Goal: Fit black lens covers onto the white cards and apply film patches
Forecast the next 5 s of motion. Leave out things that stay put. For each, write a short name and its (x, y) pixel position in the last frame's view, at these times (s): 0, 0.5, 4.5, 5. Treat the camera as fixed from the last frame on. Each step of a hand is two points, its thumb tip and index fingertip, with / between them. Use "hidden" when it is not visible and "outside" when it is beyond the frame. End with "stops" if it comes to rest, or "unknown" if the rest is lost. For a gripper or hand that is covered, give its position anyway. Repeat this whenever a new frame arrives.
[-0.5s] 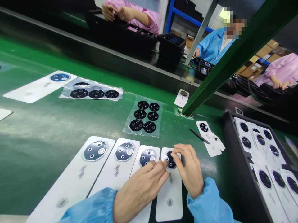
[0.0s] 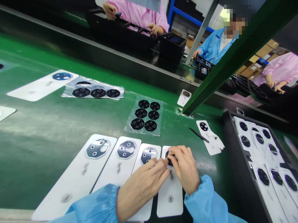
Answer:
small black patch: (169, 156) (168, 155) (169, 187) (150, 161)
left hand: (159, 174)/(164, 172) (160, 174)/(166, 170) (131, 188)/(142, 186) (133, 183)/(140, 179)
right hand: (174, 155)/(167, 153) (174, 156)/(166, 154) (173, 187)/(169, 193) (157, 160)/(151, 165)

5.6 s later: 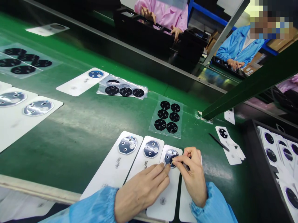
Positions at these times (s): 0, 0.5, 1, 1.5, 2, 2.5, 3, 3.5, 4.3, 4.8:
small black patch: (172, 160) (169, 162) (171, 163) (170, 162) (171, 162) (189, 149) (188, 150) (167, 155) (169, 155) (170, 155)
left hand: (163, 182)/(165, 179) (164, 181)/(166, 179) (164, 181)/(165, 180) (165, 179)/(166, 179) (165, 180)/(165, 180) (162, 176)/(164, 177) (160, 169)/(164, 170) (161, 173)/(164, 171) (155, 172)/(168, 173) (161, 172)/(167, 171)
right hand: (178, 160)/(173, 163) (178, 160)/(171, 165) (178, 161)/(171, 164) (178, 160)/(172, 166) (178, 161)/(172, 167) (192, 149)/(190, 151) (192, 150)/(190, 153) (174, 154)/(167, 159) (175, 155)/(171, 162) (175, 156)/(172, 164)

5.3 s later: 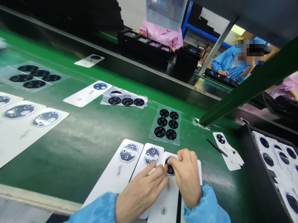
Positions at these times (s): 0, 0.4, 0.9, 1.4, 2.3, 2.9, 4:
small black patch: (168, 162) (185, 156) (189, 164) (175, 161) (151, 158) (148, 160) (166, 145)
left hand: (162, 178)/(164, 179) (159, 179)/(165, 176) (133, 184)/(144, 178) (136, 177)/(144, 174) stops
right hand: (174, 160)/(169, 167) (188, 155)/(185, 158) (193, 159)/(192, 168) (179, 161)/(177, 159) (156, 156)/(150, 161) (155, 156)/(149, 163) (166, 146)/(164, 150)

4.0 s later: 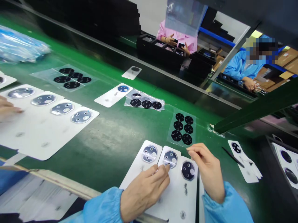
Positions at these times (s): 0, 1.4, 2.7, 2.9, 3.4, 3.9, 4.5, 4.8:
small black patch: (188, 151) (169, 154) (184, 145) (184, 143) (177, 157) (156, 157) (145, 157) (144, 158)
left hand: (162, 178)/(167, 176) (161, 170)/(163, 167) (159, 171)/(162, 173) (152, 179)/(156, 181) (135, 174)/(141, 174) stops
right hand: (188, 151)/(185, 155) (173, 154)/(169, 159) (185, 145)/(182, 149) (191, 144)/(184, 144) (178, 156)/(176, 153) (154, 156)/(157, 156) (153, 155)/(147, 160) (152, 156)/(147, 160)

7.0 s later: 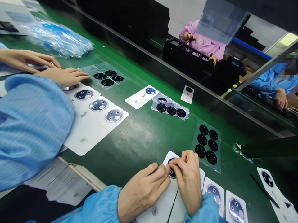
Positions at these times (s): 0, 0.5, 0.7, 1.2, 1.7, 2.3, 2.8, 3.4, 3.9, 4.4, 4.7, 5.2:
small black patch: (169, 164) (169, 162) (169, 162) (172, 163) (176, 167) (232, 202) outside hidden hidden hidden hidden hidden
blue protective film: hidden hidden hidden hidden hidden hidden hidden (242, 202) (242, 204) outside (228, 191) (218, 190)
left hand: (165, 179)/(166, 179) (165, 179)/(165, 179) (166, 180)/(166, 180) (168, 178)/(166, 179) (168, 178)/(166, 180) (166, 179)/(169, 183) (171, 188)/(174, 181) outside outside outside outside outside
right hand: (176, 162)/(171, 167) (177, 160)/(171, 166) (178, 159)/(172, 164) (177, 160)/(173, 166) (183, 160)/(180, 166) outside/(260, 217) outside (242, 197)/(242, 202) (246, 203)/(247, 211) (268, 222)/(261, 219) (220, 186)/(220, 190) (219, 187)/(218, 192)

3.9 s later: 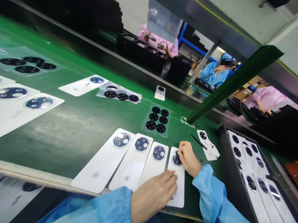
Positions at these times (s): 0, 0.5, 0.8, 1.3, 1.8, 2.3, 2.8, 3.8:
blue protective film: (178, 153) (182, 160) (167, 147) (161, 150) (157, 149) (147, 140) (135, 154) (126, 139)
left hand: (174, 193)/(175, 186) (175, 195)/(175, 187) (161, 190)/(165, 182) (158, 192)/(162, 181) (158, 194)/(160, 186) (135, 178)/(141, 173) (134, 177)/(136, 179) (105, 168)/(114, 165)
right hand: (181, 152)/(180, 156) (183, 153)/(181, 153) (162, 146)/(162, 149) (161, 147)/(161, 151) (158, 139)/(157, 142) (145, 138)/(146, 140) (140, 156)/(140, 161) (125, 133)/(126, 136)

